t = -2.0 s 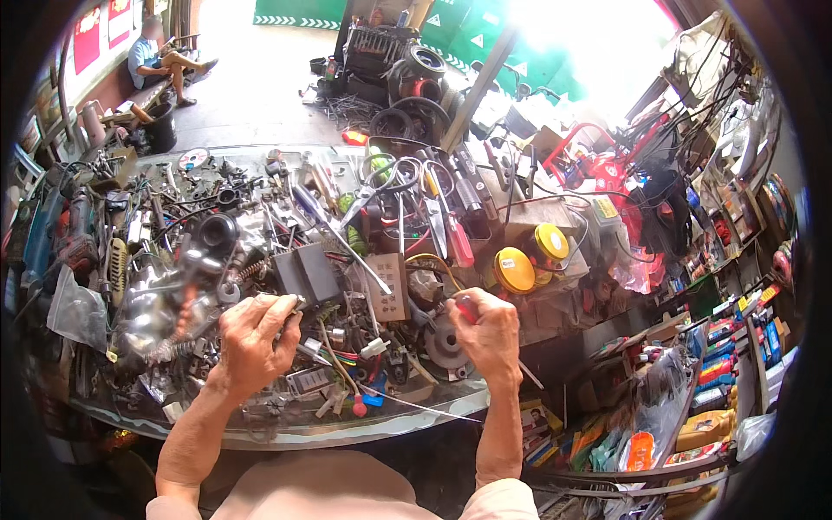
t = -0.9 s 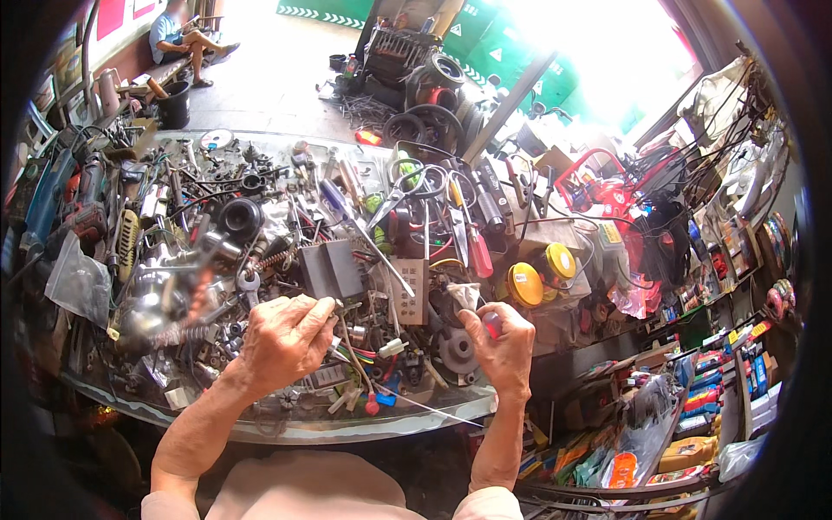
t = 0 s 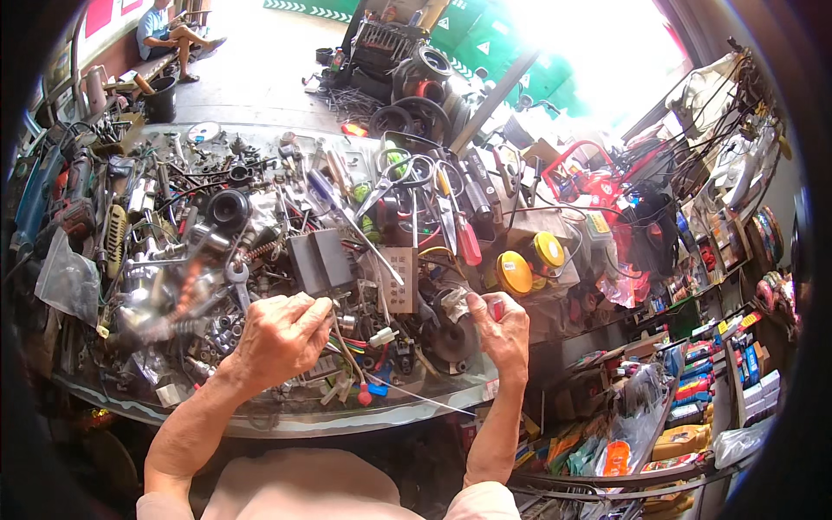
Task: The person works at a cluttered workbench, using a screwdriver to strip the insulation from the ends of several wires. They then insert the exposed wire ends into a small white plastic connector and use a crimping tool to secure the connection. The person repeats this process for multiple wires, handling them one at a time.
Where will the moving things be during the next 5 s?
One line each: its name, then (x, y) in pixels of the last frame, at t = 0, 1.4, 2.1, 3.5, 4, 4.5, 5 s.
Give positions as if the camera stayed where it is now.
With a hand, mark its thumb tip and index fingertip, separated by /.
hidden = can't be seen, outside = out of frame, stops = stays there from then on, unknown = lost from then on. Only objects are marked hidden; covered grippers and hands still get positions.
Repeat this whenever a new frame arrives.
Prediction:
red-handled screwdriver: (497, 311) (452, 288) (511, 328) (410, 243) (398, 225) (426, 266) (443, 335)
small crumpled beige packet: (455, 303) (356, 275) (356, 275) (357, 257) (354, 250) stops
round yellow tin: hidden hidden (464, 319) hidden (437, 298) stops
small flat cardboard box with printed characters: (395, 279) (395, 279) (395, 279) (395, 279) (395, 279) (396, 278) (417, 304)
right hand: (470, 298)/(482, 305) (432, 286)/(443, 271) (480, 320)/(478, 314) (375, 257)/(375, 259) (375, 232)/(379, 227) (406, 276)/(420, 251) (432, 332)/(426, 308)

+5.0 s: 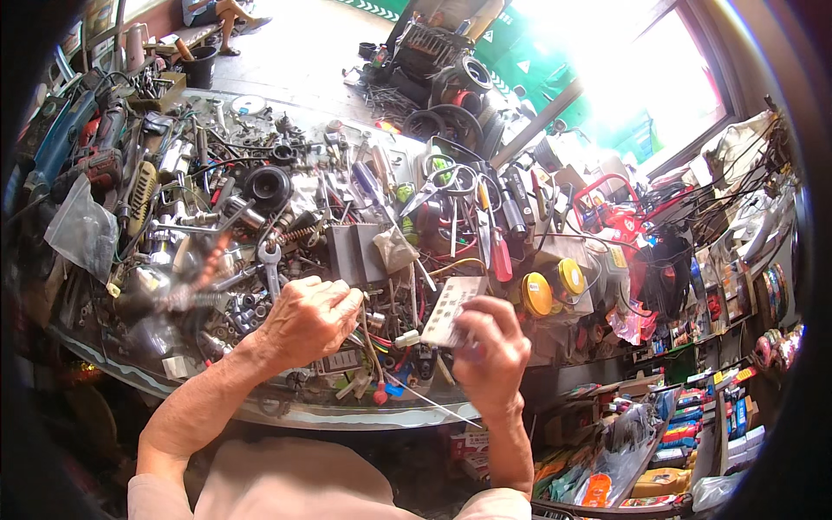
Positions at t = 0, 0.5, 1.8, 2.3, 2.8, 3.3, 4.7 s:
red-handled screwdriver: (471, 346) (440, 250) (484, 334) (459, 325) (455, 316) (450, 266) hidden
small flat cardboard box with printed characters: (451, 312) (362, 208) (279, 199) stops
dark grey metal box: (356, 253) (356, 253) (356, 253) (356, 253) (356, 253) (333, 255) (171, 138)
left hand: (351, 315)/(357, 298) (350, 313)/(353, 299) (354, 312)/(353, 298) (352, 313)/(353, 298) (352, 313)/(351, 301) (361, 326)/(355, 309) (375, 304)/(370, 297)
right hand: (460, 341)/(460, 317) (372, 234)/(387, 224) (462, 331)/(475, 327) (445, 315)/(462, 309) (444, 315)/(463, 314) (367, 282)/(346, 217) (170, 147)/(192, 109)

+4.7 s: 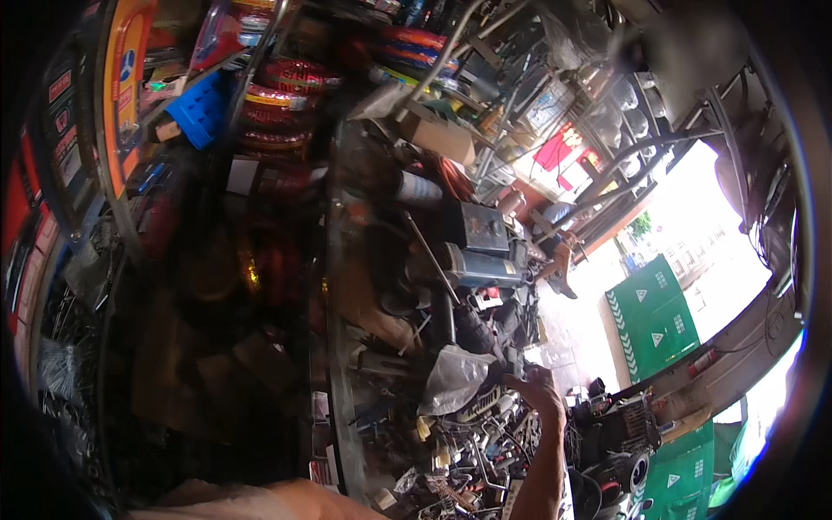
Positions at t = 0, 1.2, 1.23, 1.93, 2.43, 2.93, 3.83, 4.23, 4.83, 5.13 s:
left hand: outside outside outside outside/(503, 518) outside/(497, 519) outside outside outside outside outside
right hand: (507, 382)/(532, 371) outside outside outside outside outside outside outside outside outside

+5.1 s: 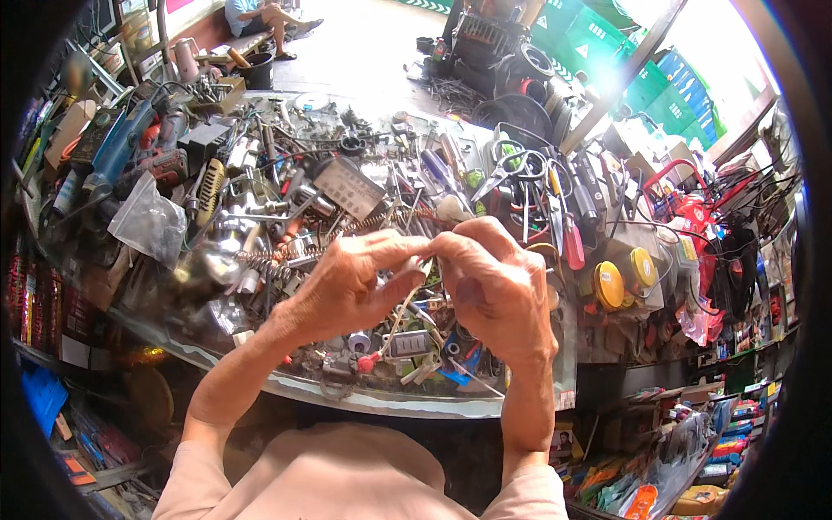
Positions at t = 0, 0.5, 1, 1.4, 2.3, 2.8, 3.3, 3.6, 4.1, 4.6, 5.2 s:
red-handled screwdriver: (471, 292) (467, 310) (485, 327) (476, 318) (465, 322) (523, 308) (446, 311) (459, 299) (453, 304) (453, 304) hidden
white plug with short red, green and yellow wires: (422, 264) (414, 271) (430, 285) (433, 274) (429, 284) (460, 254) (407, 260) (429, 260) (456, 237) (427, 257) (419, 268)
white plastic connector housing: hidden hidden (248, 285) (248, 285) (248, 285) (238, 285) (280, 265) (311, 250) (372, 224) (393, 250) (393, 267)
left hand: (418, 275)/(430, 245) (411, 283)/(424, 257) (427, 294)/(438, 282) (428, 286)/(435, 274) (424, 297)/(434, 271) (252, 299)/(249, 284) (250, 300)/(254, 275) (245, 292)/(246, 272) (357, 230)/(374, 204) (380, 250)/(392, 233) (391, 275)/(397, 249)
right hand: (454, 266)/(436, 241) (433, 268)/(443, 241) (446, 288)/(461, 286) (434, 277)/(447, 278) (429, 281)/(435, 268) (484, 261)/(492, 253) (419, 280)/(422, 268) (435, 272)/(442, 260) (487, 243)/(482, 229) (462, 256)/(460, 248) (435, 267)/(434, 260)

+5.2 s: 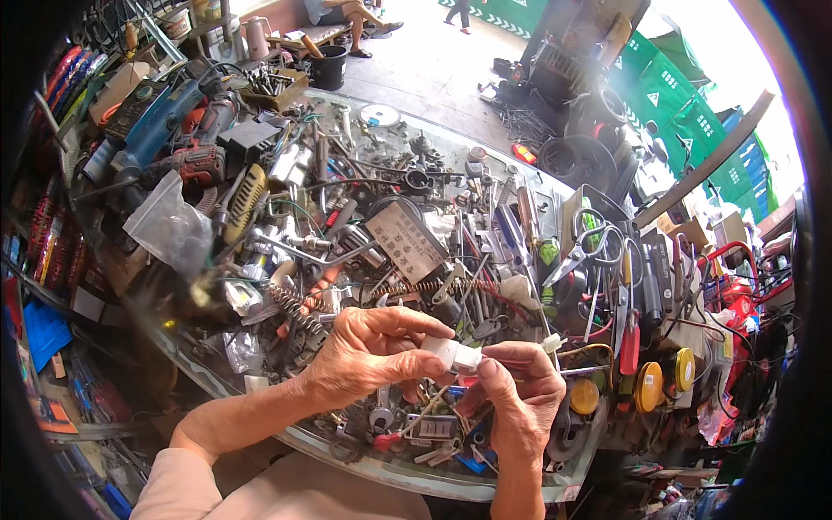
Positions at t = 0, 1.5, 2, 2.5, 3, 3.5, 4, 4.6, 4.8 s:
white plug with short red, green and yellow wires: (467, 359) (454, 362) (463, 369) (458, 380) (453, 380) (453, 380) (465, 390) (451, 384) (449, 384)
white plastic connector housing: (438, 352) (438, 360) (434, 359) (432, 371) stops
left hand: (434, 366)/(447, 330) (432, 352)/(450, 353) (442, 379)/(451, 345) (431, 352)/(448, 362) (433, 359)/(446, 365) (432, 359)/(452, 360) (421, 350)/(451, 368) (425, 355)/(453, 366) (427, 358)/(452, 369)
right hand: (484, 366)/(484, 350) (469, 371)/(500, 334) (483, 368)/(488, 354) (474, 385)/(497, 354) (463, 387)/(484, 363) (467, 388)/(492, 372) (468, 408)/(510, 406) (455, 404)/(481, 399) (452, 401)/(483, 397)

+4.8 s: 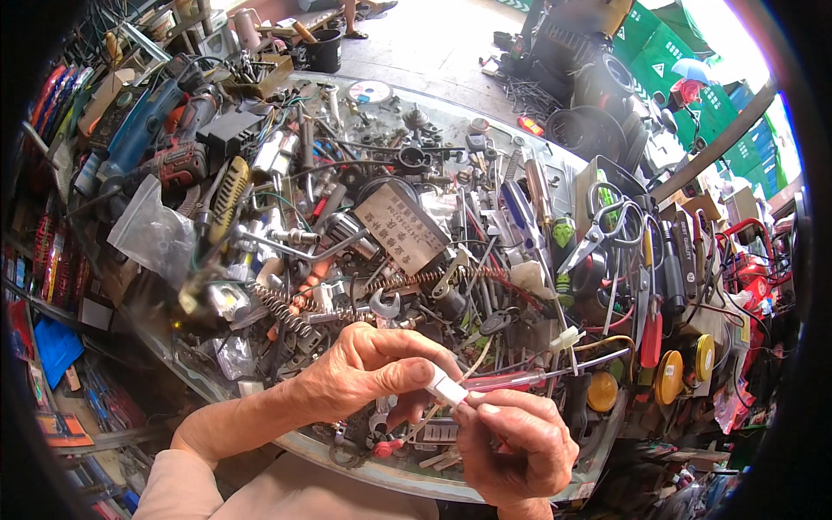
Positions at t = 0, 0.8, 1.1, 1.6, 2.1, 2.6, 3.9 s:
white plug with short red, green and yellow wires: (452, 393) (461, 377) (465, 371) (461, 386) (469, 368) (458, 373) (460, 367)
white plastic connector housing: (435, 381) (440, 380) (435, 368) (427, 378) (434, 365) stops
left hand: (426, 366)/(457, 374) (432, 356)/(455, 357) (445, 387)/(465, 347) (442, 417)/(472, 356) (440, 402)/(470, 341) (439, 375)/(451, 337) (444, 386)/(458, 342)
right hand: (457, 410)/(490, 409) (475, 383)/(486, 374) (487, 369)/(488, 363) (474, 401)/(483, 371) (475, 387)/(482, 361) (464, 389)/(470, 360) (473, 385)/(487, 336)

